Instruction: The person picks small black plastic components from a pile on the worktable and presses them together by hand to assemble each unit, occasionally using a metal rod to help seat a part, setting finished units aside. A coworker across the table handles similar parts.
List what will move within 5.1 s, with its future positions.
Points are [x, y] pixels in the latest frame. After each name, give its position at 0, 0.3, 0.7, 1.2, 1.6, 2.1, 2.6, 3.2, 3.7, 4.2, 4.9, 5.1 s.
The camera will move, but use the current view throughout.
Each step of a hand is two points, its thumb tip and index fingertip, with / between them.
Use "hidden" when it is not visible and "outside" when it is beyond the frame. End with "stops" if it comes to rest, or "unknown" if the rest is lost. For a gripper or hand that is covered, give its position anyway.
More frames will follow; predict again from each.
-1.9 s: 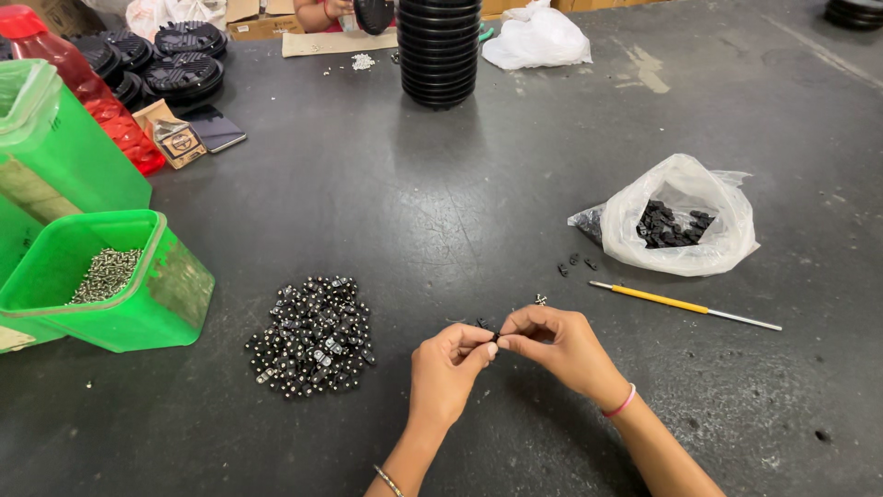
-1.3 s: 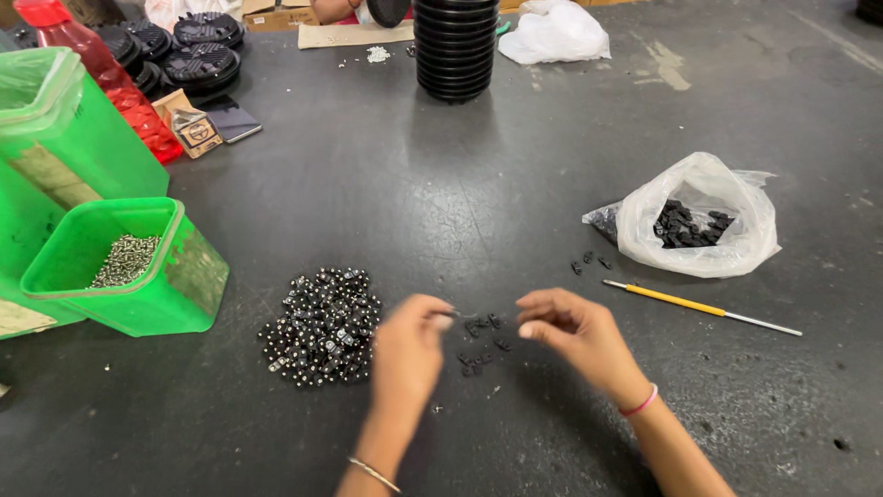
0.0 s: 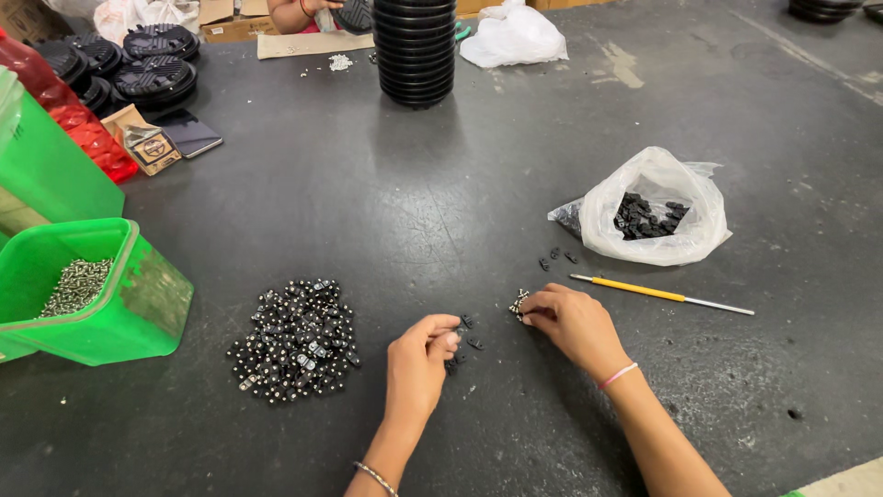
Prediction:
small black plastic part: [459, 327] [471, 333] [481, 338] [483, 342] [486, 343] [453, 316] [463, 320] [468, 326] [479, 329] stops
left hand: [450, 333]/[455, 321] [468, 340]/[467, 328] [475, 340]/[474, 333] [477, 345]/[479, 339] [479, 346]/[481, 341] [446, 318]/[444, 316] [459, 327]/[462, 314] [469, 335]/[469, 325] [478, 339]/[476, 331] [481, 338]/[479, 333] [483, 339]/[482, 337] [479, 336]/[477, 332]
right hand: [528, 319]/[526, 312] [512, 323]/[515, 315] [492, 340]/[493, 332] [493, 344]/[491, 333] [493, 341]/[493, 339] [536, 318]/[534, 308] [521, 320]/[526, 315] [530, 320]/[527, 316] [498, 328]/[493, 323] [492, 330]/[488, 327] [497, 332]/[485, 328] [489, 331]/[477, 322]

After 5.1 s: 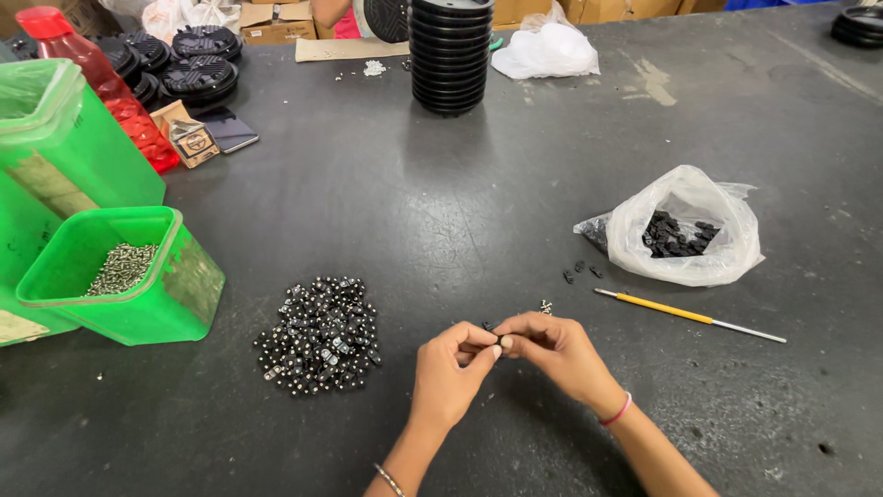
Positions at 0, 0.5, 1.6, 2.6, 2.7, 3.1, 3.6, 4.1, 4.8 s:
small black plastic part: hidden hidden [479, 337] [496, 339] [497, 340] [499, 335] [466, 317] [474, 321] [493, 331]
left hand: [497, 344]/[495, 340] [368, 319]/[371, 296] [477, 342]/[474, 327] [491, 345]/[490, 341] [492, 347]/[491, 342] [497, 343]/[495, 334] [467, 323]/[468, 317] [475, 327]/[477, 317] [491, 342]/[488, 334]
right hand: [507, 340]/[496, 331] [573, 291]/[567, 275] [534, 331]/[539, 323] [507, 343]/[502, 331] [510, 343]/[502, 332] [510, 338]/[503, 332] [552, 321]/[549, 310] [543, 328]/[538, 320] [513, 333]/[507, 325]

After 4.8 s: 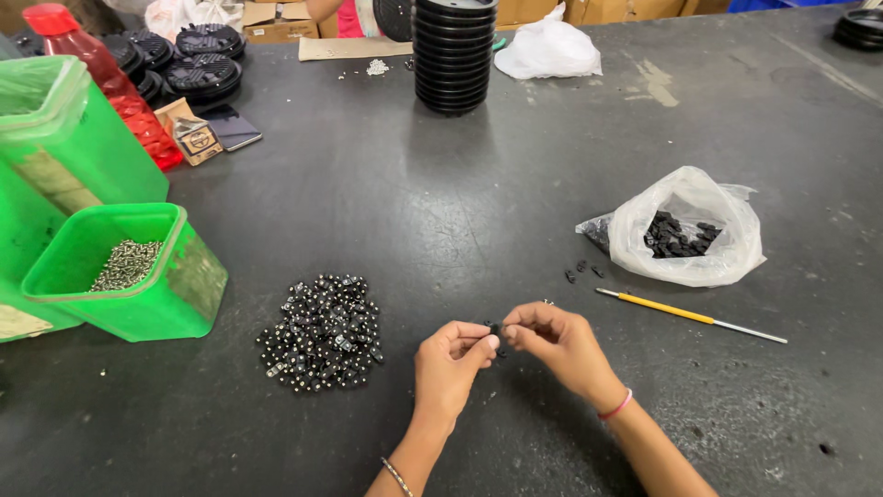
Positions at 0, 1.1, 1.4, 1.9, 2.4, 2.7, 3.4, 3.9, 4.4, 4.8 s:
small black plastic part: [494, 330] [470, 318] hidden hidden hidden hidden hidden hidden hidden hidden
small black plastic part: hidden hidden hidden hidden hidden [480, 334] [493, 336] [496, 341] [470, 323] [464, 321]
left hand: [492, 341]/[489, 333] [460, 322]/[460, 315] [345, 307]/[340, 289] [467, 345]/[480, 331] [465, 343]/[469, 339] [477, 338]/[476, 331] [489, 340]/[487, 339] [486, 341]/[488, 340] [459, 325]/[459, 318] [468, 327]/[471, 319]
right hand: [515, 332]/[508, 324] [521, 327]/[514, 306] [573, 288]/[562, 279] [542, 316]/[538, 303] [539, 318]/[535, 311] [528, 322]/[528, 312] [506, 343]/[503, 333] [507, 346]/[499, 336] [553, 308]/[552, 295] [533, 319]/[531, 311]

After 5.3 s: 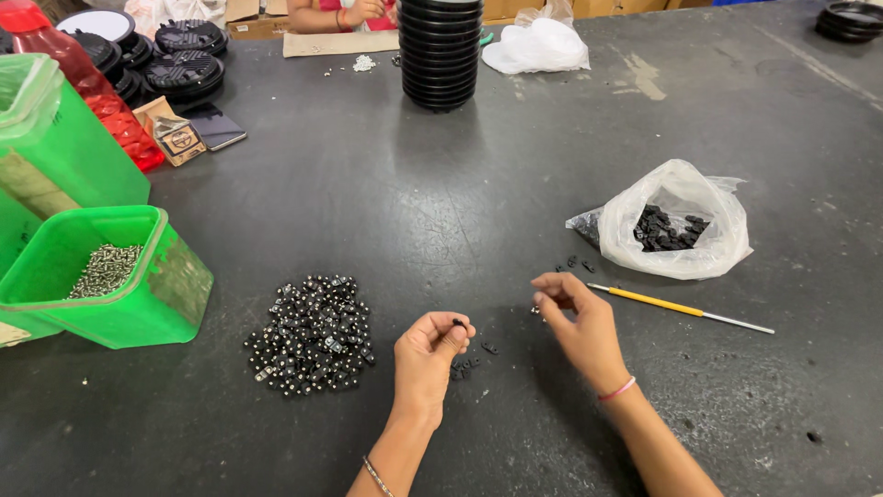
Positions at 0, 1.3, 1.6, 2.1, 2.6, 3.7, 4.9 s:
metal rod with yellow grip: [680, 308] [680, 308] [680, 308] [680, 308] [680, 308] [576, 320] [577, 318]
small black plastic part: [459, 324] [488, 339] [489, 339] [494, 331] [490, 330] [459, 317] [458, 320]
left hand: [465, 328]/[467, 324] [489, 343]/[483, 342] [488, 344]/[483, 344] [490, 340]/[489, 323] [492, 340]/[486, 327] [455, 322]/[461, 312] [455, 322]/[460, 315]
right hand: [539, 300]/[537, 288] [500, 343]/[491, 333] [500, 343]/[490, 335] [508, 330]/[496, 326] [526, 320]/[517, 304] [508, 326]/[506, 311] [513, 330]/[502, 316]

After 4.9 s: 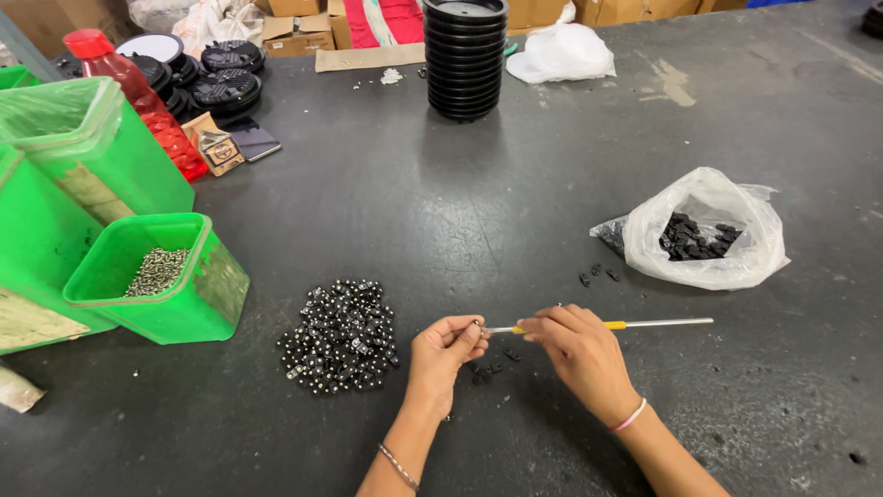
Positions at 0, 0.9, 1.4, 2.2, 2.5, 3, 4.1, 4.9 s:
metal rod with yellow grip: [600, 326] [605, 324] [599, 331] [702, 317] stops
left hand: [476, 328]/[482, 321] [480, 329]/[485, 325] [483, 331]/[487, 325] [512, 360]/[515, 343] [508, 355]/[507, 351] [497, 339]/[496, 326] [507, 345]/[507, 337] [490, 335]/[495, 322]
right hand: [535, 337]/[524, 323] [536, 341]/[524, 331] [535, 345]/[520, 332] [600, 305]/[598, 299] [572, 332]/[574, 323] [544, 331]/[538, 321] [525, 339]/[516, 331] [567, 313]/[565, 305]

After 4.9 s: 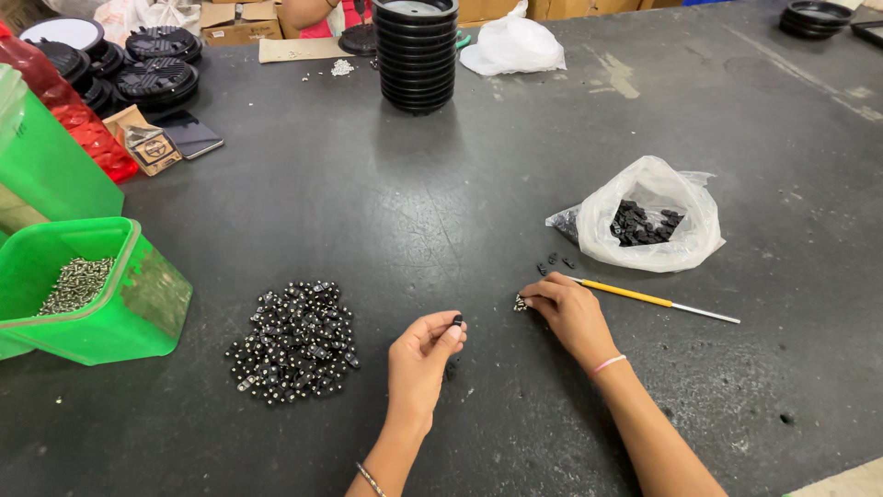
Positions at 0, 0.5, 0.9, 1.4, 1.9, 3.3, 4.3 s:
small black plastic part: [458, 320] [471, 325] [476, 329] [443, 327] hidden hidden hidden
small black plastic part: hidden hidden hidden hidden [459, 367] [466, 326] [444, 317]
left hand: [455, 329]/[459, 316] [469, 334]/[467, 327] [473, 339]/[473, 332] [433, 336]/[433, 324] [405, 330]/[398, 317] [462, 332]/[459, 327] [442, 318]/[443, 313]
right hand: [529, 302]/[527, 294] [486, 330]/[483, 321] [488, 332]/[487, 326] [477, 343]/[468, 320] [468, 369]/[468, 359] [481, 333]/[480, 324] [505, 315]/[501, 306]

